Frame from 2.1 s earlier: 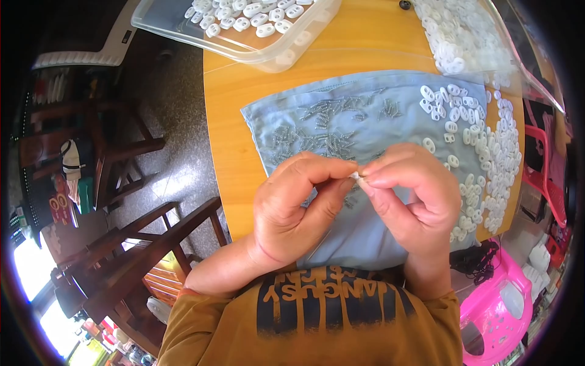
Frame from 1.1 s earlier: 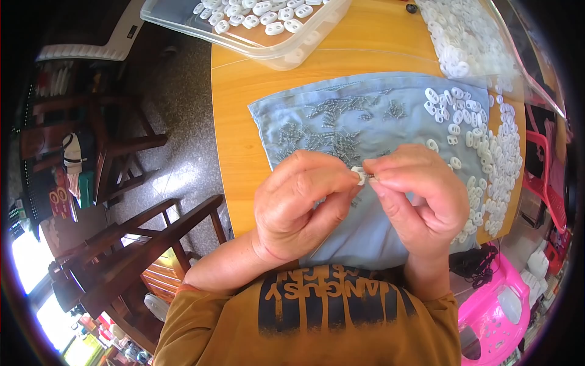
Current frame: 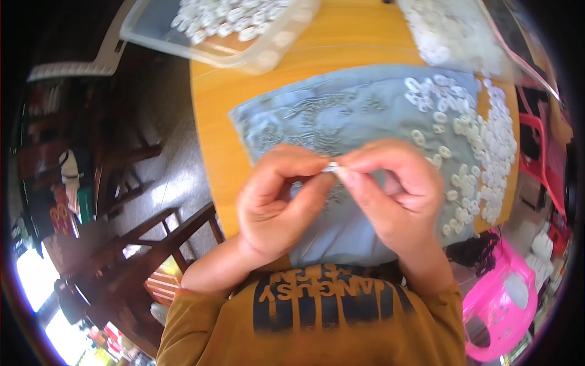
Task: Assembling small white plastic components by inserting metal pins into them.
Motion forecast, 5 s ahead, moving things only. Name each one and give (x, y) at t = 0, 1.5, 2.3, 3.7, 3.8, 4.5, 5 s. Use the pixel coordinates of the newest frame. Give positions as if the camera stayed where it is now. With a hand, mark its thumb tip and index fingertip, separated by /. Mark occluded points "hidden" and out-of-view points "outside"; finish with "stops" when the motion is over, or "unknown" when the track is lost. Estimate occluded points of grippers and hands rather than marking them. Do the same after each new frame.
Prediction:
white plastic cord-lock plunger: (330, 167) (301, 148) (319, 167) (324, 162) (324, 162) (328, 164) (332, 169)
small metal spring: hidden (315, 149) (333, 166) (332, 162) (331, 163) hidden hidden
white oval two-hole plastic shell: (444, 152) (437, 149) (360, 159) (344, 158) (344, 157) (343, 158) (344, 162)
left hand: (327, 186)/(319, 167) (294, 159)/(288, 140) (314, 177)/(313, 152) (321, 178)/(320, 153) (320, 177)/(319, 154) (323, 183)/(322, 140) (326, 184)/(320, 144)
right hand: (349, 172)/(352, 166) (437, 160)/(444, 146) (366, 161)/(345, 140) (344, 174)/(339, 136) (343, 172)/(338, 135) (345, 169)/(334, 132) (348, 170)/(332, 137)

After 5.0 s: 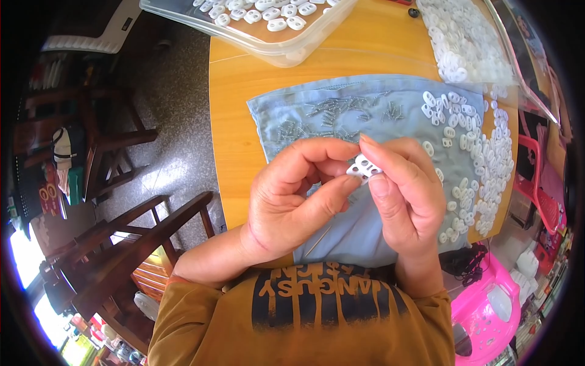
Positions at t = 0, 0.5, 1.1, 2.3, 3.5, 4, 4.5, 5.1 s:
white plastic cord-lock plunger: (356, 171) (360, 176) (365, 183) (366, 186) hidden hidden hidden hidden
white oval two-hole plastic shell: (367, 166) (365, 163) (368, 172) (370, 183) hidden hidden hidden hidden
white plastic cord-lock plunger: (447, 143) (447, 143) (447, 143) (447, 143) (447, 143) (447, 143) (447, 143) (386, 133)
left hand: (348, 185)/(347, 145) (350, 187)/(354, 140) (351, 195)/(359, 151) (351, 203)/(352, 175) (432, 147)/(448, 143) (421, 152)/(433, 147) (428, 155)/(437, 150) (438, 143)/(444, 135)
right hand: (372, 174)/(365, 141) (359, 186)/(362, 132) (367, 193)/(362, 139) (364, 197)/(358, 161) (297, 273)/(306, 260) (296, 273)/(299, 259) (297, 273)/(300, 257) (303, 275)/(305, 260)

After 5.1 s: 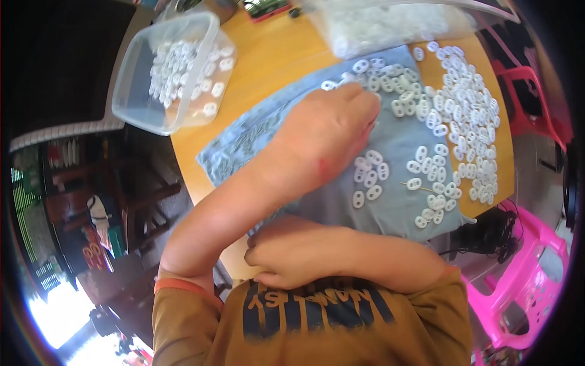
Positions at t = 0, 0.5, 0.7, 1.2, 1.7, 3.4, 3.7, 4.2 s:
white plastic cord-lock plunger: (287, 143) (220, 166) (216, 172) (207, 174) (224, 175) (267, 190) (265, 191) (271, 188)
small metal spring: hidden hidden hidden (290, 192) (293, 181) (268, 192) (269, 192) (272, 190)
left hand: (362, 125)/(364, 114) (223, 173)/(214, 168) (221, 178)/(210, 171) (210, 180)/(202, 173) (226, 184)/(213, 173) (264, 200)/(261, 182) (262, 200)/(258, 182) (269, 197)/(264, 182)
right hand: (266, 277)/(273, 265) (296, 157)/(295, 151) (294, 159)/(294, 155) (304, 190)/(301, 188) (306, 182)/(303, 182) (278, 196)/(272, 189) (279, 195)/(273, 189) (282, 192)/(273, 189)

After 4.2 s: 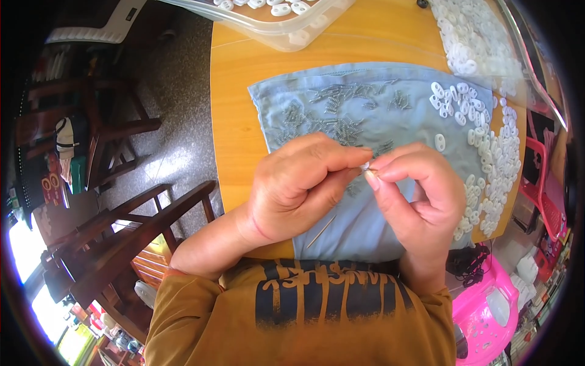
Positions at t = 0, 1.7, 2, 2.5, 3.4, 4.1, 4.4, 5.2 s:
left hand: (351, 174)/(365, 157) (342, 170)/(356, 152) (342, 172)/(356, 155) (346, 178)/(360, 163) (347, 177)/(367, 152) (344, 177)/(358, 157) (346, 174)/(356, 153) (340, 170)/(364, 154)
right hand: (376, 175)/(385, 172) (374, 172)/(379, 164) (375, 174)/(381, 164) (374, 178)/(382, 172) (379, 177)/(385, 171) (372, 177)/(380, 170) (368, 175)/(378, 164) (367, 172)/(372, 165)

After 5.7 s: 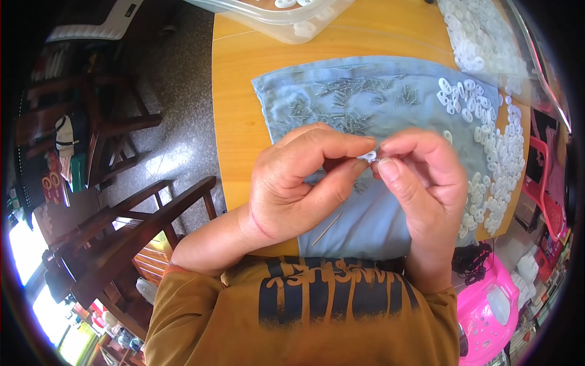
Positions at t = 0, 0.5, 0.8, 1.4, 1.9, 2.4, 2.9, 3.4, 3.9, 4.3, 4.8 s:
white plastic cord-lock plunger: (367, 156) (366, 156) (368, 160) (361, 157) (362, 158) (349, 143) (356, 287) (338, 335) (326, 309) (334, 287) (335, 258)
small metal spring: (378, 158) (376, 154) (374, 156) (370, 162) (378, 153) (384, 143) (406, 290) (347, 344) (335, 315) (338, 292) (342, 263)
left hand: (348, 168)/(364, 146) (349, 169)/(362, 147) (349, 169)/(365, 148) (348, 169)/(359, 146) (351, 169)/(360, 147) (338, 156)/(347, 133) (339, 291)/(351, 276) (329, 334)/(334, 335) (319, 310)/(323, 306) (318, 283)/(324, 284) (322, 261)/(326, 251)
right hand: (385, 167)/(384, 149) (381, 162)/(383, 151) (379, 161)/(381, 156) (372, 165)/(380, 155) (374, 167)/(378, 159) (391, 154)/(383, 131) (413, 294)/(416, 276) (355, 346)/(363, 344) (340, 319)/(351, 319) (344, 295)/(347, 299) (348, 267)/(347, 266)

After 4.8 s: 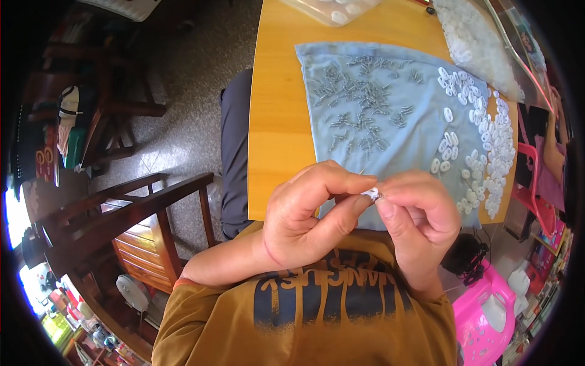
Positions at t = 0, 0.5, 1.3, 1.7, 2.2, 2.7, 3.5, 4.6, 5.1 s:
white plastic cord-lock plunger: (371, 194) (369, 175) (372, 173) (342, 161) (354, 139) (405, 119) (389, 102) (387, 103) (393, 107)
small metal spring: (380, 195) (376, 176) hidden hidden (364, 146) (417, 128) (402, 107) (399, 108) (405, 112)
white oval two-hole plastic shell: (448, 114) (448, 114) (448, 114) (448, 114) (448, 114) (446, 114) (418, 105) (417, 105) (417, 113)
left hand: (355, 203)/(364, 183) (355, 188)/(367, 168) (352, 177)/(369, 161) (337, 171)/(341, 151) (350, 146)/(352, 127) (397, 127)/(403, 109) (385, 112)/(391, 91) (385, 108)/(387, 90) (386, 118)/(392, 96)
right hand: (384, 203)/(388, 192) (381, 183)/(383, 171) (378, 172)/(383, 165) (362, 167)/(364, 165) (449, 129)/(453, 119) (446, 120)/(449, 111) (431, 109)/(416, 87) (428, 119)/(418, 88) (431, 106)/(413, 103)

